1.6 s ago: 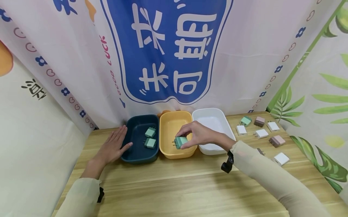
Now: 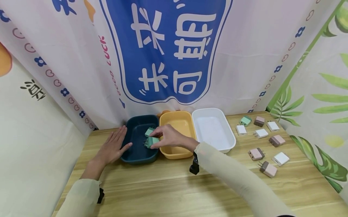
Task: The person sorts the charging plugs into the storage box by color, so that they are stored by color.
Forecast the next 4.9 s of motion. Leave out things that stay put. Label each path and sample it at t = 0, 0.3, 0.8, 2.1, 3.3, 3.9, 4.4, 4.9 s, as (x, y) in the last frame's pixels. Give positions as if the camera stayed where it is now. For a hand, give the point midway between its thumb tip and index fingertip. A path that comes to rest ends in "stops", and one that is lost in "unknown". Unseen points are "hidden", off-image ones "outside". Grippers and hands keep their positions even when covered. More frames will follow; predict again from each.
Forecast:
green charging plug: (153, 142) (151, 144) (151, 146) (146, 152) stops
right hand: (145, 143) (144, 144) (142, 147) (152, 144) (182, 137) (198, 130) (211, 125) (224, 121)

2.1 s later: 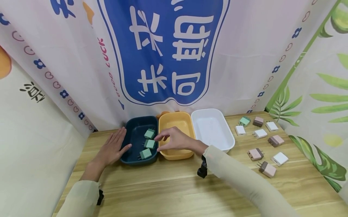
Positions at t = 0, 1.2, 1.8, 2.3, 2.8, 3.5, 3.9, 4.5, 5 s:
right hand: (151, 145) (181, 137) (197, 131) (210, 125) (222, 121) (232, 120) (234, 121) (236, 124) (238, 126)

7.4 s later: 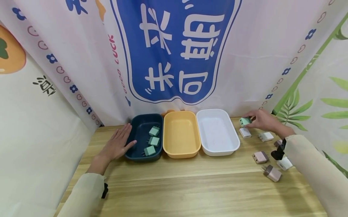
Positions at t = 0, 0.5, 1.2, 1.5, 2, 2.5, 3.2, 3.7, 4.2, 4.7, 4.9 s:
green charging plug: (245, 121) (240, 120) (232, 119) (227, 119) (219, 120) (211, 120) (196, 122) (185, 126) (177, 127) (169, 129) (166, 130)
right hand: (238, 122) (234, 121) (225, 120) (220, 121) (212, 122) (204, 122) (189, 124) (178, 128) (169, 130) (162, 131) (159, 131)

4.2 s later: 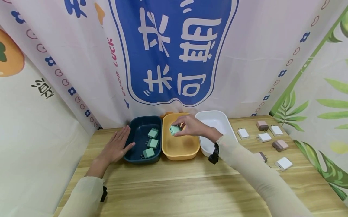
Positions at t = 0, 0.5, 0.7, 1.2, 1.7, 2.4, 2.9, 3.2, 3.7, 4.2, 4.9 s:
green charging plug: (176, 129) (168, 131) (165, 132) (157, 133) (151, 134) (147, 137) (137, 146) stops
right hand: (168, 131) (161, 132) (158, 133) (151, 133) (145, 134) (140, 137) (142, 135) (144, 134) (149, 133) (157, 133) (169, 135)

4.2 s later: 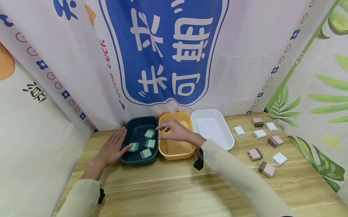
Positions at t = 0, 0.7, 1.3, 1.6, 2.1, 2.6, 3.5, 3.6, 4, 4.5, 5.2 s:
right hand: (153, 133) (165, 135) (174, 136) (181, 137) (193, 137) (206, 135) (226, 137) (228, 138) (235, 144) (243, 149) (247, 153)

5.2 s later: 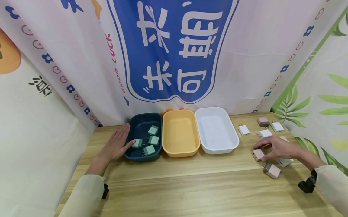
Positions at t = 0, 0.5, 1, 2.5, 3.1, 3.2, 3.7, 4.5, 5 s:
pink charging plug: (259, 154) (259, 154) (258, 154) (252, 134) (238, 129) (236, 129) (228, 128) (214, 125) (204, 122)
right hand: (252, 153) (252, 154) (251, 155) (244, 135) (231, 130) (230, 130) (221, 128) (207, 126) (197, 124)

